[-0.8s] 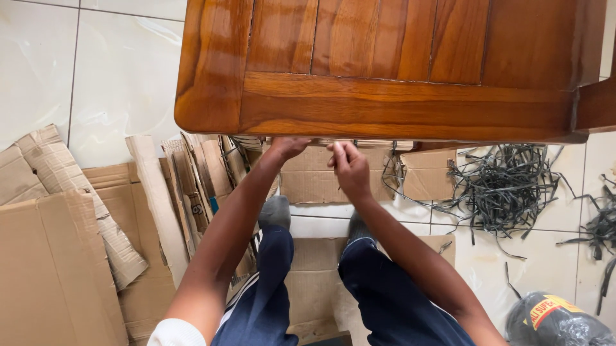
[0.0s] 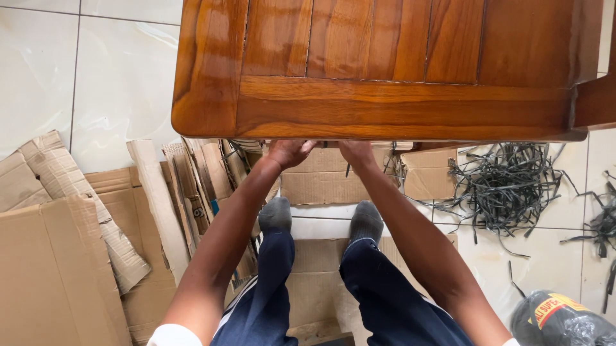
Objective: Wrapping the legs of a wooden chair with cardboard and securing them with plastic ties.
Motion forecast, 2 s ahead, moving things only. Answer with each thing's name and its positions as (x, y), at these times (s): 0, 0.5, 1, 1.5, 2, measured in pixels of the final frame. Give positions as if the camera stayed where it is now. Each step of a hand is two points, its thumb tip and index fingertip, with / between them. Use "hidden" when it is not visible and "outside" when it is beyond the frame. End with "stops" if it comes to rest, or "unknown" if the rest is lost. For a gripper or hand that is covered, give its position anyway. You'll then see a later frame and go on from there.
black plastic tie: (347, 169) (326, 146) (322, 150) stops
right hand: (335, 124)/(332, 119) (328, 158)/(329, 146) (322, 160)/(316, 156) (323, 162)/(323, 160) (323, 165)/(321, 161)

